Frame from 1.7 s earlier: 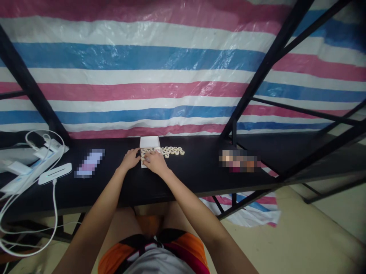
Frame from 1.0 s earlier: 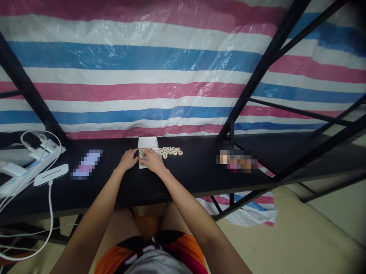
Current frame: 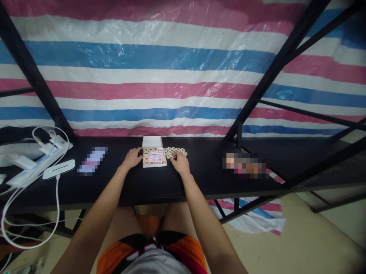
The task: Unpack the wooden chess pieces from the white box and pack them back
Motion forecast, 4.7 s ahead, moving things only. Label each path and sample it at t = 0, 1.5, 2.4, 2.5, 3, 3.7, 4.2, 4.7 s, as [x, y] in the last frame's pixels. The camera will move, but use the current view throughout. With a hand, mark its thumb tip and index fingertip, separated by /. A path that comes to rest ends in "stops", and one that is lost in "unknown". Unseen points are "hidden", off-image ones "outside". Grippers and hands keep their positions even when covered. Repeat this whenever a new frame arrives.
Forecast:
round wooden chess piece: hidden hidden hidden [147, 157] [151, 152] [182, 156] [178, 157] [177, 157]
right hand: [173, 158]/[173, 156] [146, 166]/[143, 160] [147, 156]/[147, 156] [148, 156]/[147, 154] [152, 152]/[152, 149] [181, 157]/[181, 155] [177, 158]/[176, 156] [179, 157]/[177, 155]

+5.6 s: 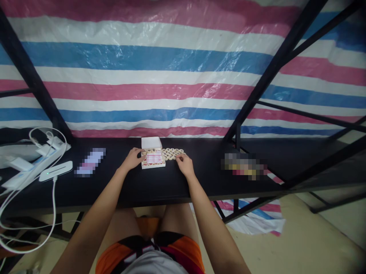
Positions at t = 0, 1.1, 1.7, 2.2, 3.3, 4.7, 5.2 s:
round wooden chess piece: hidden hidden hidden hidden hidden [154, 151] [162, 147]
left hand: [144, 156]/[145, 151] [144, 155]/[145, 151] [146, 157]/[145, 153] [155, 160]/[155, 156] [144, 154]/[143, 150] stops
right hand: [178, 158]/[176, 158] [178, 158]/[176, 158] [178, 158]/[176, 158] [165, 161]/[160, 156] [179, 159]/[180, 158] [153, 152]/[154, 151] [162, 150]/[162, 148]

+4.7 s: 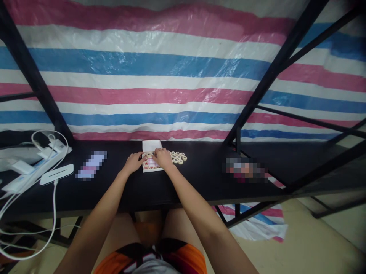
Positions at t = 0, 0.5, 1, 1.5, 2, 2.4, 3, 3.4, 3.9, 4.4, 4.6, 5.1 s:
round wooden chess piece: [155, 154] [163, 150] [185, 161] stops
left hand: [145, 158]/[144, 154] [145, 158]/[144, 154] [145, 158]/[144, 154] [145, 158]/[144, 154] [145, 158]/[145, 156] [145, 158]/[145, 156] [150, 162]/[152, 160] [155, 165]/[156, 165] [147, 157]/[148, 155] stops
right hand: [154, 155]/[155, 154] [163, 153]/[163, 151] [183, 160]/[184, 160] [186, 161]/[186, 161] [186, 160]/[184, 160] [185, 160]/[185, 160] [164, 165]/[162, 161] [159, 168]/[158, 164] stops

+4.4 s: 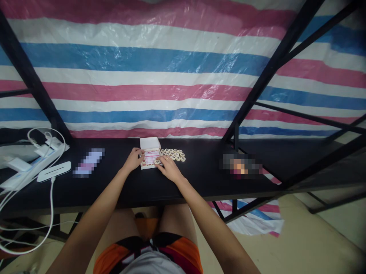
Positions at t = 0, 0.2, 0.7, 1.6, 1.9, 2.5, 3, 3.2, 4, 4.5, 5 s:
round wooden chess piece: [157, 162] [157, 162] [158, 162] [163, 157] [188, 155] [187, 159] stops
right hand: [157, 164]/[155, 161] [156, 165]/[156, 161] [157, 164]/[157, 162] [163, 159]/[163, 156] [187, 153]/[189, 154] [188, 159]/[190, 156] [190, 160]/[190, 155] [190, 160]/[189, 155] [189, 160]/[190, 154] stops

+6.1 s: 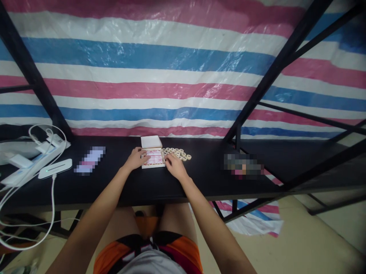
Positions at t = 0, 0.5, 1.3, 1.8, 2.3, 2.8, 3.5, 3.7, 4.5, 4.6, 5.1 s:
left hand: [149, 157]/[147, 153] [150, 160]/[148, 154] [147, 156]/[145, 151] [146, 157]/[145, 150] [145, 154]/[144, 148] [143, 152]/[143, 150] [145, 149]/[145, 149] [146, 148]/[146, 148] [157, 157]/[155, 160] [156, 157]/[153, 161] [154, 157]/[157, 157]

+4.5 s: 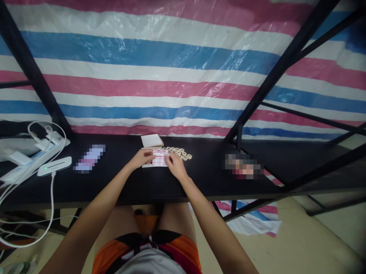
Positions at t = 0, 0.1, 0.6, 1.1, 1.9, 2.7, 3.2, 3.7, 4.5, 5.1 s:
folded white and pink paper chessboard: [160, 158] [160, 158] [158, 161] [160, 159] [161, 150] [161, 149] [153, 142] [153, 141] [149, 141] [149, 141]
left hand: [157, 156]/[155, 159] [156, 156]/[154, 160] [155, 156]/[157, 156] [152, 155]/[156, 154] [155, 155]/[156, 154] [153, 154]/[155, 154] [144, 153]/[145, 152] [145, 154]/[146, 152] [145, 154]/[145, 151] [148, 156]/[144, 155]
right hand: [166, 157]/[166, 161] [166, 157]/[166, 160] [165, 160]/[162, 157] [168, 159]/[164, 157] [166, 158]/[162, 155] [167, 156]/[163, 152] [159, 143]/[155, 142] [160, 141]/[157, 143] [162, 158]/[158, 157] [162, 158]/[159, 158]

